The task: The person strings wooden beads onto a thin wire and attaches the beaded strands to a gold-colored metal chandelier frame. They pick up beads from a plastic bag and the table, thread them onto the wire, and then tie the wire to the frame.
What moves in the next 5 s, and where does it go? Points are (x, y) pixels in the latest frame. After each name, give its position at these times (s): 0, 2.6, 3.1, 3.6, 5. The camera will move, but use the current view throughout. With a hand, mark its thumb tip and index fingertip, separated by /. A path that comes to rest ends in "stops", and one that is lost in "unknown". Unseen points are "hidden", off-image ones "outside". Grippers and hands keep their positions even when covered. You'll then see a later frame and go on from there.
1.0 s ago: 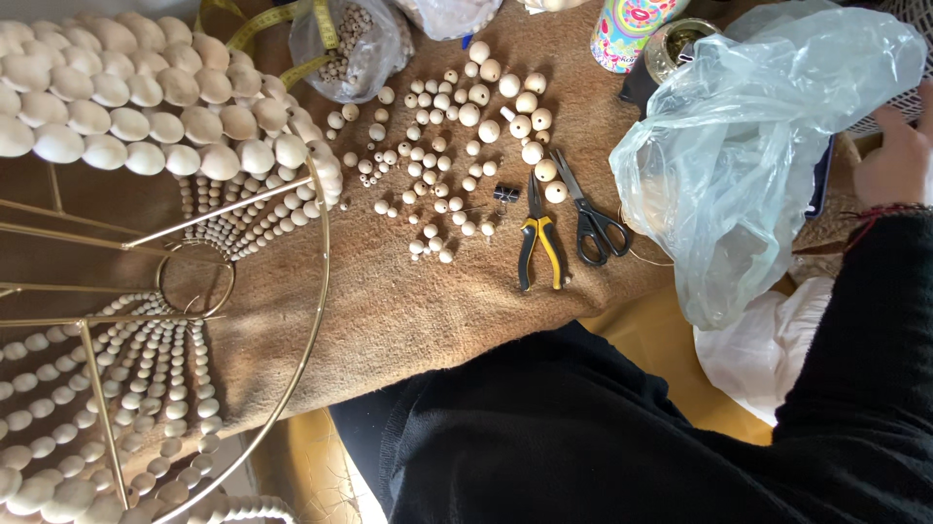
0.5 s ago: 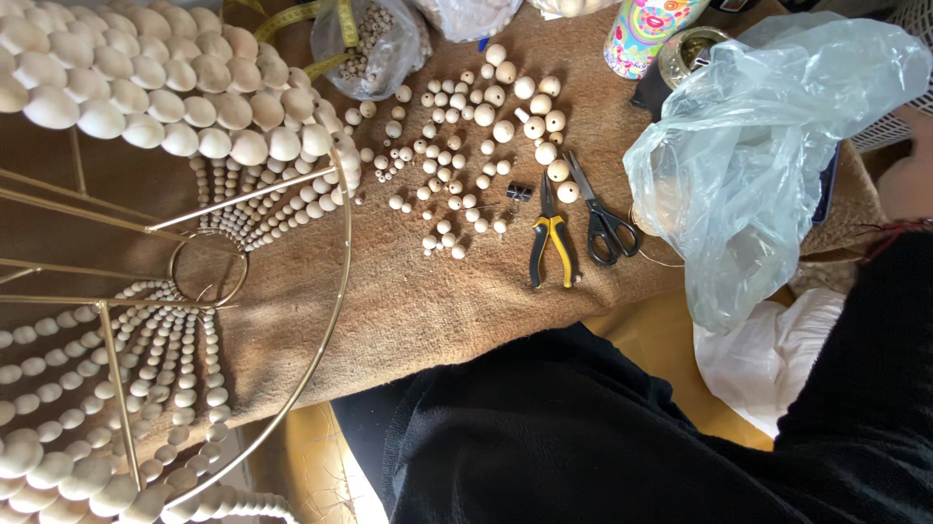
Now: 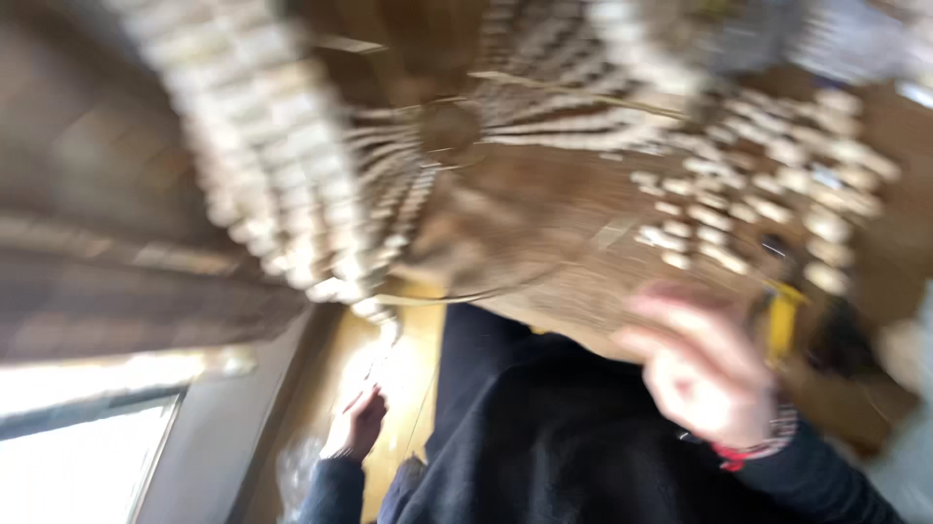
gold chandelier frame with bead strands: (423, 131) (489, 263) (481, 286) (474, 283) (474, 283)
wooden bead strand on wire: (382, 323) (419, 455) (417, 454) (419, 445) (432, 441)
left hand: (377, 389)/(373, 394) (464, 361)/(470, 350) (464, 354)/(473, 350) (471, 347)/(471, 347) (447, 338)/(454, 328)
right hand: (676, 346)/(644, 328) (581, 134)/(597, 165) (428, 312)/(464, 215) (660, 465)/(652, 485) (499, 363)/(501, 360)

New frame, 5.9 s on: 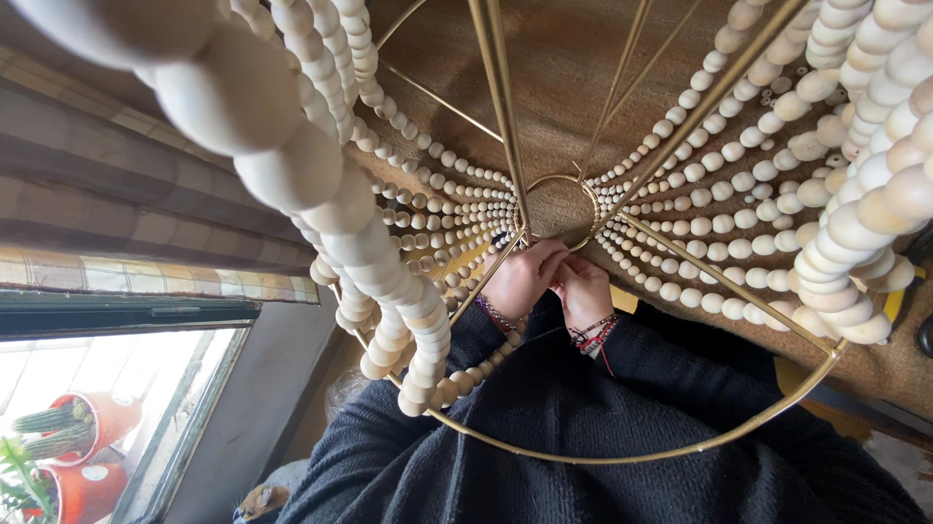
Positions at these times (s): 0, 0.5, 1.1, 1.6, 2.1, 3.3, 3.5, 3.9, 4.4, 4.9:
wooden bead strand on wire: (500, 354) (497, 354) (493, 359) (494, 359) (490, 366) (486, 368) (488, 359) (506, 359) (499, 354) (496, 351)
left hand: (563, 252)/(562, 249) (556, 249)/(559, 248) (553, 248)/(551, 250) (553, 249)/(548, 240) (546, 249)/(550, 250) (541, 314)/(556, 307) (541, 289)/(552, 262) (547, 257)/(543, 256) (541, 269)/(541, 267) (540, 267)/(546, 274)
right hand: (548, 256)/(549, 255) (547, 258)/(548, 258) (545, 261)/(548, 257) (545, 262)/(548, 258) (547, 257)/(544, 252) (548, 266)/(540, 261) (549, 267)/(543, 261) (547, 270)/(545, 258) (560, 276)/(556, 267) (546, 297)/(541, 293)

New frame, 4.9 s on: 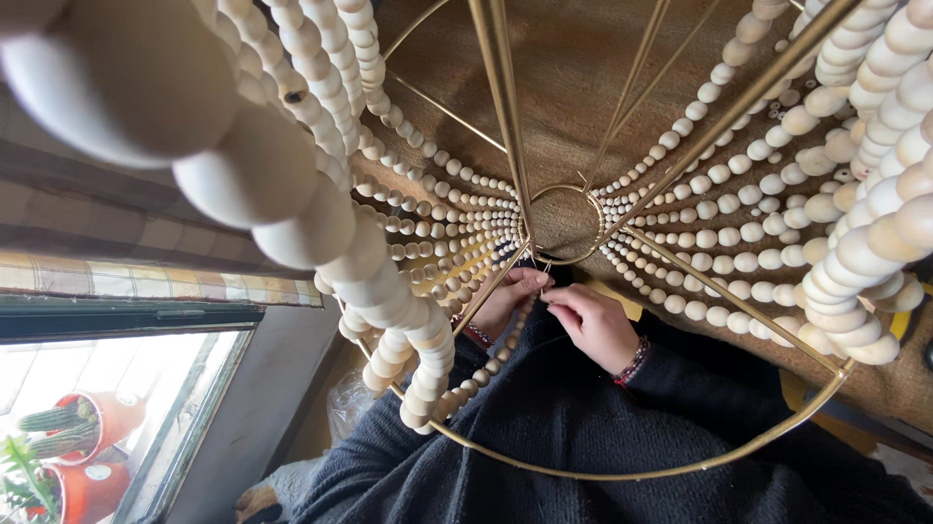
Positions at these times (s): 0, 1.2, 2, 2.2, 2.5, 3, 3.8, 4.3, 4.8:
wooden bead strand on wire: (500, 357) (504, 363) (498, 369) (501, 355) (502, 352) (494, 337) (487, 329) (499, 349) (486, 339)
left hand: (545, 273)/(550, 280) (553, 280)/(552, 281) (537, 271)/(538, 274) (533, 259)/(535, 272) (531, 252)/(532, 268) (538, 277)/(538, 290) (531, 284)/(530, 307) (536, 259)/(546, 276) (535, 260)/(533, 281)
right hand: (551, 303)/(546, 299) (556, 290)/(558, 290) (546, 271)/(539, 287) (545, 266)/(543, 279) (545, 263)/(543, 281) (548, 280)/(556, 275) (538, 265)/(538, 265) (555, 268)/(549, 268) (547, 264)/(547, 272)

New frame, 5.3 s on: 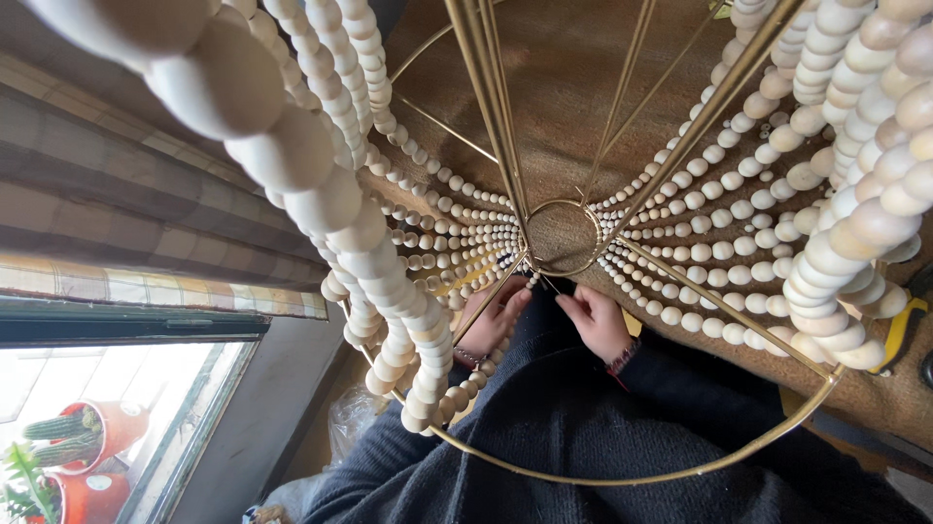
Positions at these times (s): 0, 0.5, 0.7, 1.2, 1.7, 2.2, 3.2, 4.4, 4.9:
wooden bead strand on wire: (488, 364) (485, 368) (480, 372) (503, 374) (511, 363) (509, 358) (510, 360) (494, 346) (493, 351)
left hand: (527, 288)/(534, 284) (547, 300)/(550, 296) (535, 301)/(542, 301) (542, 281)/(535, 273) (541, 273)/(542, 280) (537, 271)/(537, 280) (537, 262)/(542, 276) (524, 293)/(539, 285) (537, 295)/(545, 296)
right hand: (559, 294)/(570, 310) (566, 288)/(552, 296) (553, 296)/(541, 297) (560, 281)/(561, 283) (558, 280)/(553, 284) (543, 275)/(544, 269) (617, 308)/(619, 319) unknown

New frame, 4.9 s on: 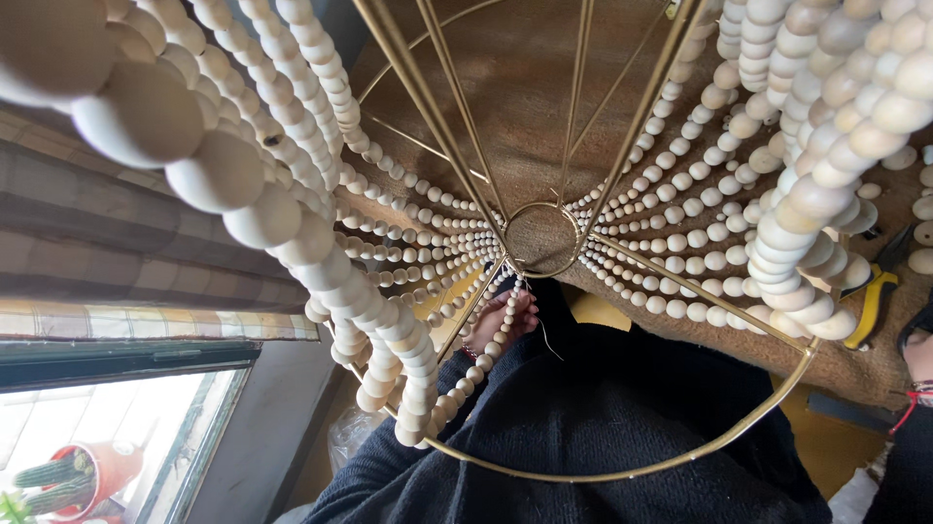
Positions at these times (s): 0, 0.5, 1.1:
black-handled scissors: hidden (878, 453) (547, 312)

